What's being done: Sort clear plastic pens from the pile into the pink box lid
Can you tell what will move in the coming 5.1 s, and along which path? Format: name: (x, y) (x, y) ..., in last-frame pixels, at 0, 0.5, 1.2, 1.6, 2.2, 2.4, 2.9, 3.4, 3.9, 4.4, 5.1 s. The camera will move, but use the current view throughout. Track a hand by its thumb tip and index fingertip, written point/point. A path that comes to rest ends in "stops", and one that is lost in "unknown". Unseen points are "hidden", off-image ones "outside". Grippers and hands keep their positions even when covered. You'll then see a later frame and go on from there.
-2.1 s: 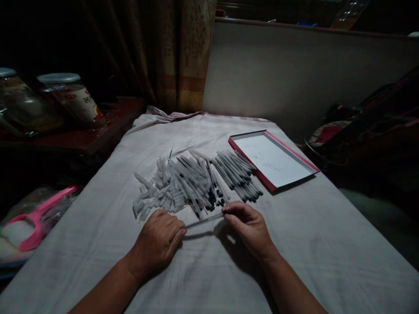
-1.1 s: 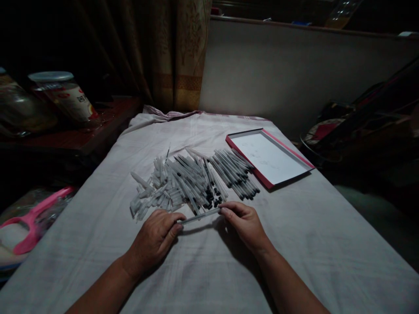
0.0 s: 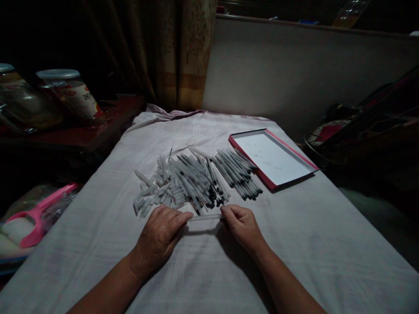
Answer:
clear plastic pen: (203, 218) (204, 215) (230, 197) (226, 190) (221, 189) (221, 187) hidden hidden hidden hidden hidden
clear plastic pen: hidden hidden hidden hidden hidden hidden (226, 173) (196, 203) (198, 218) stops
left hand: (183, 225)/(192, 216) (182, 225)/(186, 217) (162, 213)/(174, 216) (157, 198)/(154, 181) (162, 186)/(161, 174) (161, 189)/(160, 178) (156, 202)/(155, 188) (174, 216)/(176, 199) (180, 225)/(183, 221) stops
right hand: (221, 205)/(226, 226) (222, 205)/(223, 228) (245, 203)/(240, 199) (237, 198)/(235, 193) (229, 201)/(226, 197) (239, 193)/(234, 192) (233, 182)/(235, 184) (221, 213)/(216, 222) (220, 212)/(218, 223) (220, 211)/(217, 220) (219, 212)/(216, 219)

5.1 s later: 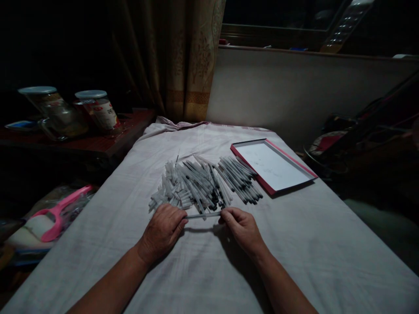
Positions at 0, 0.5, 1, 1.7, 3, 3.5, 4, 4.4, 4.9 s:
clear plastic pen: (202, 215) (199, 215) (201, 217) (188, 204) (226, 194) (223, 194) hidden hidden hidden
clear plastic pen: hidden hidden hidden hidden hidden hidden (230, 179) (229, 186) (200, 214)
left hand: (186, 221)/(187, 219) (184, 219)/(184, 224) (186, 221)/(185, 223) (179, 213)/(178, 208) (178, 208)/(181, 202) (175, 206)/(178, 194) (176, 208)/(179, 198) (176, 209)/(182, 198) (181, 218)/(182, 214)
right hand: (221, 213)/(218, 219) (234, 213)/(226, 212) (223, 214)/(217, 213) (227, 203)/(225, 200) (233, 201)/(230, 199) (229, 202)/(227, 202) (231, 191)/(233, 192) (243, 195)/(241, 196) (221, 213)/(220, 215)

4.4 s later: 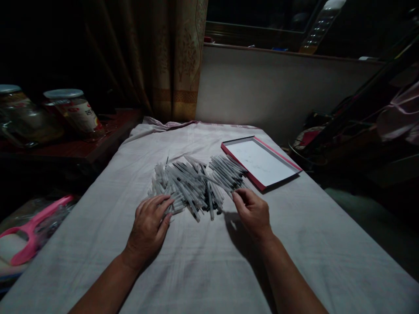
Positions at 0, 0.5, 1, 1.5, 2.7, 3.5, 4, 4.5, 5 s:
clear plastic pen: (221, 186) (193, 216) (194, 215) (194, 216) (190, 217) (177, 207) (195, 218) (220, 192) (214, 190)
left hand: (168, 214)/(173, 201) (173, 222)/(174, 218) (174, 222)/(175, 219) (175, 223)/(175, 220) (171, 223)/(171, 223) (163, 215)/(165, 209) (178, 227)/(180, 222) (161, 210)/(164, 211) (165, 214)/(169, 203)
right hand: (235, 193)/(233, 195) (214, 214)/(214, 216) (214, 213)/(215, 212) (215, 212)/(215, 210) (212, 215)/(208, 214) (218, 206)/(214, 205) (212, 208)/(213, 223) (234, 196)/(231, 194) (213, 198)/(213, 194)

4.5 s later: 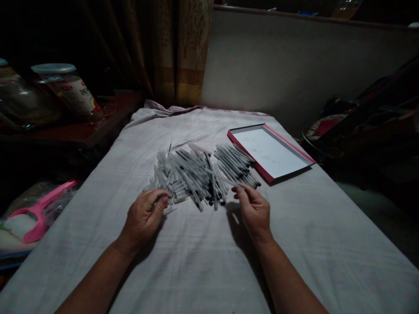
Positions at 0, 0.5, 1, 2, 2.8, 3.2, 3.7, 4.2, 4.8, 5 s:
clear plastic pen: hidden hidden (232, 179) (198, 207) (198, 208) (198, 208) (197, 208) (196, 211) (191, 202) (195, 209)
small black pen end cap: hidden hidden hidden hidden hidden hidden hidden (216, 206) (202, 218) (202, 218)
left hand: (162, 199)/(165, 200) (167, 202)/(171, 191) (166, 201)/(169, 192) (178, 213)/(180, 209) (179, 214)/(179, 212) (179, 214)/(179, 212) (179, 214)/(179, 212) (176, 216)/(177, 217) (172, 213)/(177, 208) (175, 215)/(180, 209)
right hand: (240, 187)/(237, 185) (217, 188)/(217, 184) (236, 191)/(239, 191) (220, 205)/(219, 210) (221, 206)/(218, 206) (221, 205)/(219, 203) (219, 209)/(216, 204) (221, 208)/(217, 207) (216, 205)/(211, 201) (217, 205)/(213, 205)

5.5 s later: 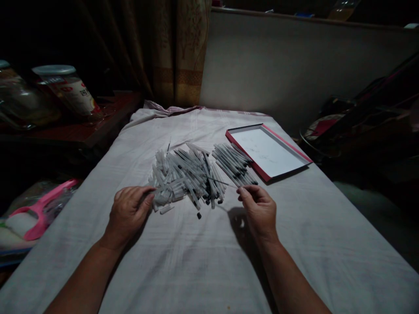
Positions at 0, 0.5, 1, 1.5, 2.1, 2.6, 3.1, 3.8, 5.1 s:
clear plastic pen: (168, 185) (182, 196) (193, 209) (188, 211) (181, 206) (213, 163) (211, 172) hidden hidden
clear plastic pen: hidden hidden hidden hidden hidden hidden hidden (234, 168) (191, 201)
thin pen refill: (223, 183) (210, 177) hidden hidden hidden hidden hidden hidden hidden
left hand: (154, 197)/(155, 192) (166, 205)/(168, 198) (174, 214)/(178, 207) (170, 214)/(163, 227) (161, 210)/(149, 227) (160, 193)/(163, 186) (159, 196)/(160, 184) (158, 197)/(161, 187) (172, 210)/(173, 210)
right hand: (239, 189)/(240, 191) (214, 193)/(210, 190) (207, 198)/(210, 219) (207, 206)/(203, 208) (200, 201)/(195, 202) (224, 170)/(222, 168) (213, 173)/(212, 172) (243, 172)/(242, 172) (213, 198)/(211, 194)

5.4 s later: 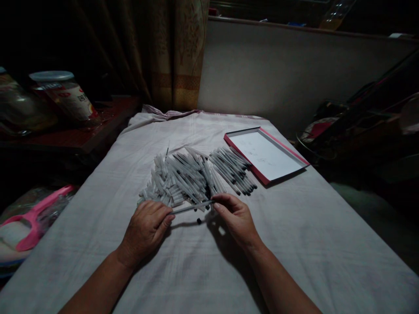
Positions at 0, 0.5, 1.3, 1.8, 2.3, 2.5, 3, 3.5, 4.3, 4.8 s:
clear plastic pen: (191, 208) (191, 209) (191, 209) (178, 206) (187, 208) (187, 210) (166, 191) (175, 202) (215, 174) (218, 182)
thin pen refill: hidden hidden hidden hidden hidden (191, 210) (212, 173) (208, 181) hidden hidden
left hand: (172, 216)/(172, 217) (173, 216)/(172, 217) (172, 217)/(171, 218) (163, 214)/(159, 227) (168, 216)/(166, 218) (169, 217)/(168, 218) (150, 203)/(151, 197) (160, 212)/(163, 205) (154, 201)/(158, 199) (163, 205)/(165, 190)
right hand: (213, 204)/(212, 199) (212, 204)/(213, 202) (213, 205)/(212, 201) (220, 202)/(217, 200) (214, 204)/(207, 202) (209, 206)/(207, 206) (223, 185)/(222, 185) (214, 194)/(212, 203) (227, 181)/(223, 177) (226, 182)/(221, 184)

